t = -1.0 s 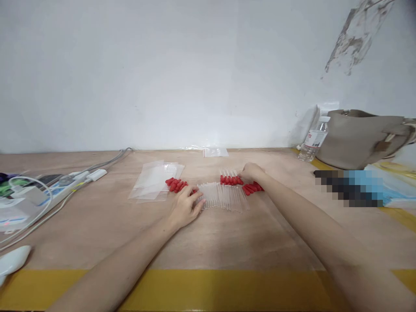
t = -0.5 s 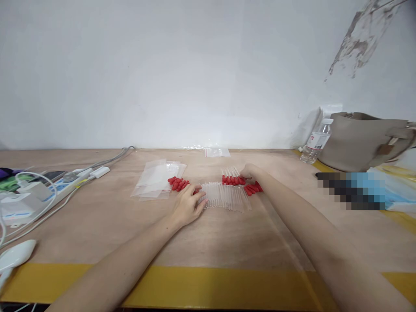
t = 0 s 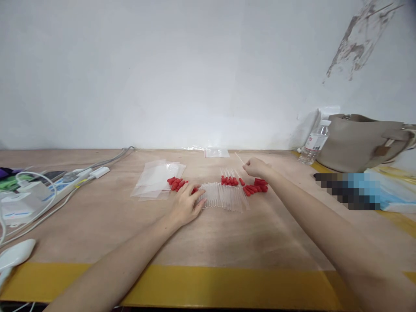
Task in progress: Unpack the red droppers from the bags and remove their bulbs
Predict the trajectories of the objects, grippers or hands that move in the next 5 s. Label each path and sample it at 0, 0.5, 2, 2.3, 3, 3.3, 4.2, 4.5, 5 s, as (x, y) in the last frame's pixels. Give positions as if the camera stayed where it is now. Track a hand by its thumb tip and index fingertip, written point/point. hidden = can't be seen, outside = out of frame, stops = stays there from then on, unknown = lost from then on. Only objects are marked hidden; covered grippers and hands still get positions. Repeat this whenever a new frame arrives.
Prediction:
red dropper bulb: hidden (233, 211) (274, 179) (258, 180) hidden hidden hidden hidden hidden
clear dropper tube: hidden (223, 208) (203, 199) hidden hidden hidden hidden hidden hidden
red dropper bulb: (242, 182) (242, 182) (242, 182) (242, 182) (246, 181) (245, 179) hidden hidden (232, 214)
clear dropper tube: (237, 174) (237, 174) (237, 174) (237, 174) (239, 174) (239, 170) (221, 212) stops
left hand: (204, 198)/(206, 191) (219, 210)/(225, 207) (209, 202)/(208, 194) (207, 200)/(207, 193) (206, 199)/(207, 194) (206, 198)/(207, 189) (218, 213)/(221, 209) (217, 213)/(218, 212) (216, 213)/(216, 213)

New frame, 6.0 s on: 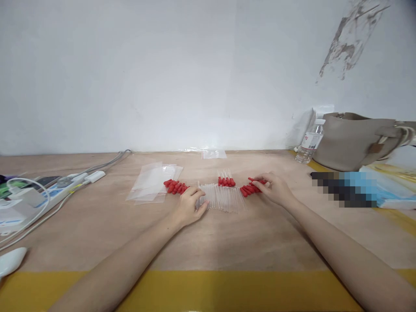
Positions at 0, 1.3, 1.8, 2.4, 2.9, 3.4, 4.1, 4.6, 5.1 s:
red dropper bulb: hidden hidden (232, 183) (235, 173) (232, 190) (227, 214) (254, 178) (265, 171) (255, 176)
clear dropper tube: hidden hidden hidden (229, 160) (222, 206) (220, 213) (202, 183) (202, 199) hidden
left hand: (207, 200)/(207, 196) (206, 213)/(210, 198) (206, 213)/(211, 197) (207, 212)/(211, 196) (215, 210)/(223, 205) (216, 214)/(215, 214) (193, 190)/(200, 183) (206, 198)/(209, 195) (210, 207)/(211, 198)
right hand: (255, 182)/(253, 181) (232, 180)/(234, 183) (232, 180)/(233, 180) (229, 165)/(230, 170) (228, 211)/(228, 210) (228, 216)/(227, 217) (256, 181)/(250, 176) (266, 172)/(270, 173) (259, 177)/(260, 178)

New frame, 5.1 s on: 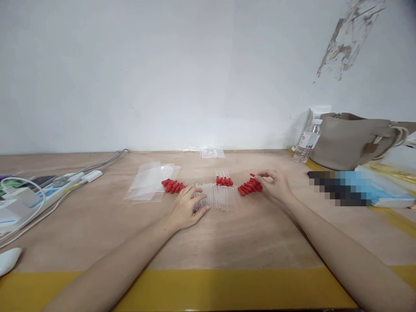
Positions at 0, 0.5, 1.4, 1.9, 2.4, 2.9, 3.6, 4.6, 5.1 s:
red dropper bulb: hidden hidden hidden (208, 198) (210, 209) (209, 215) (177, 182) (177, 186) hidden
clear dropper tube: hidden hidden hidden (223, 188) (216, 209) (217, 215) (235, 190) (231, 199) hidden
left hand: (208, 206)/(208, 197) (208, 208)/(208, 198) (209, 214)/(210, 197) (210, 203)/(210, 191) (211, 210)/(212, 208) (209, 215)/(207, 219) (180, 182)/(181, 182) (182, 190)/(184, 187) (181, 198)/(183, 179)

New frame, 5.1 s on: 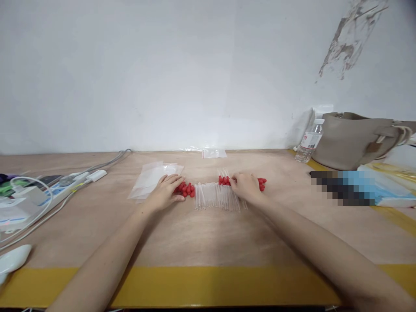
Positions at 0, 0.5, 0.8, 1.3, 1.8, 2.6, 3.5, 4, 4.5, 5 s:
red dropper bulb: hidden (230, 180) (230, 178) (209, 198) (215, 208) (169, 171) (167, 179) (168, 181) hidden hidden
clear dropper tube: hidden (226, 171) (227, 163) (222, 191) (221, 207) (241, 186) (239, 199) (239, 198) hidden hidden
left hand: (184, 197)/(186, 179) (190, 197)/(191, 181) (206, 199)/(208, 190) (212, 199)/(214, 196) (217, 211)/(218, 209) (170, 174)/(166, 170) (173, 176)/(172, 176) (174, 178)/(174, 178) (186, 186)/(186, 184) (187, 187)/(188, 185)
right hand: (232, 180)/(233, 183) (230, 177)/(231, 181) (229, 175)/(229, 182) (225, 192)/(227, 185) (224, 208)/(223, 213) (246, 187)/(243, 188) (236, 213)/(236, 194) (238, 204)/(237, 194) (234, 173)/(234, 173) (224, 171)/(226, 172)

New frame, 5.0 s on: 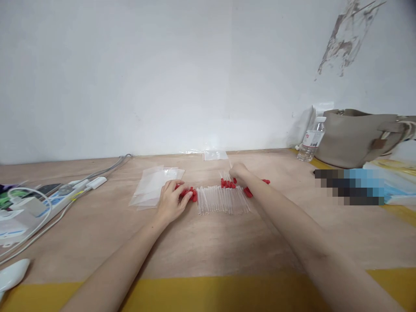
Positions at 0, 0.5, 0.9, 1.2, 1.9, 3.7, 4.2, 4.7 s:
red dropper bulb: (234, 182) (218, 205) (221, 214) (199, 201) (162, 177) hidden (162, 188) (162, 188)
clear dropper tube: (231, 168) (230, 201) (226, 214) (227, 216) (245, 187) hidden hidden hidden
red dropper bulb: hidden hidden hidden hidden hidden (233, 178) (243, 218) (235, 216)
clear dropper tube: hidden hidden hidden hidden hidden (228, 166) (229, 213) (227, 215)
left hand: (190, 192)/(190, 189) (220, 210)/(223, 201) (223, 218)/(222, 215) (220, 215)/(216, 222) (162, 179)/(165, 174) (178, 184)/(177, 179) (220, 215)/(229, 212) (221, 217)/(220, 217)
right hand: (226, 173)/(228, 174) (232, 199)/(229, 201) (230, 214)/(227, 219) (233, 216)/(232, 219) (255, 189)/(249, 189) (229, 170)/(230, 174) (234, 217)/(234, 219) (236, 217)/(238, 218)

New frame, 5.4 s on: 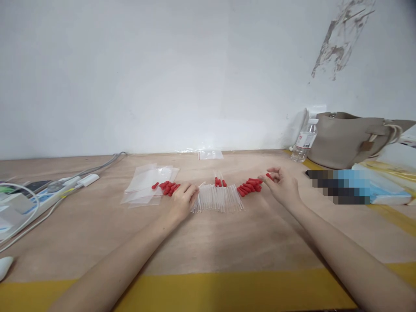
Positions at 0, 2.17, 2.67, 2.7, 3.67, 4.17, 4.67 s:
red dropper bulb: hidden hidden hidden hidden (226, 212) (228, 216) (251, 180)
clear dropper tube: hidden hidden hidden hidden (219, 213) (219, 215) (207, 194)
left hand: (197, 191)/(199, 192) (207, 210)/(208, 192) (207, 209)/(208, 192) (207, 209)/(208, 192) (214, 215)/(215, 214) (213, 216)/(212, 218) (196, 199)/(202, 195)

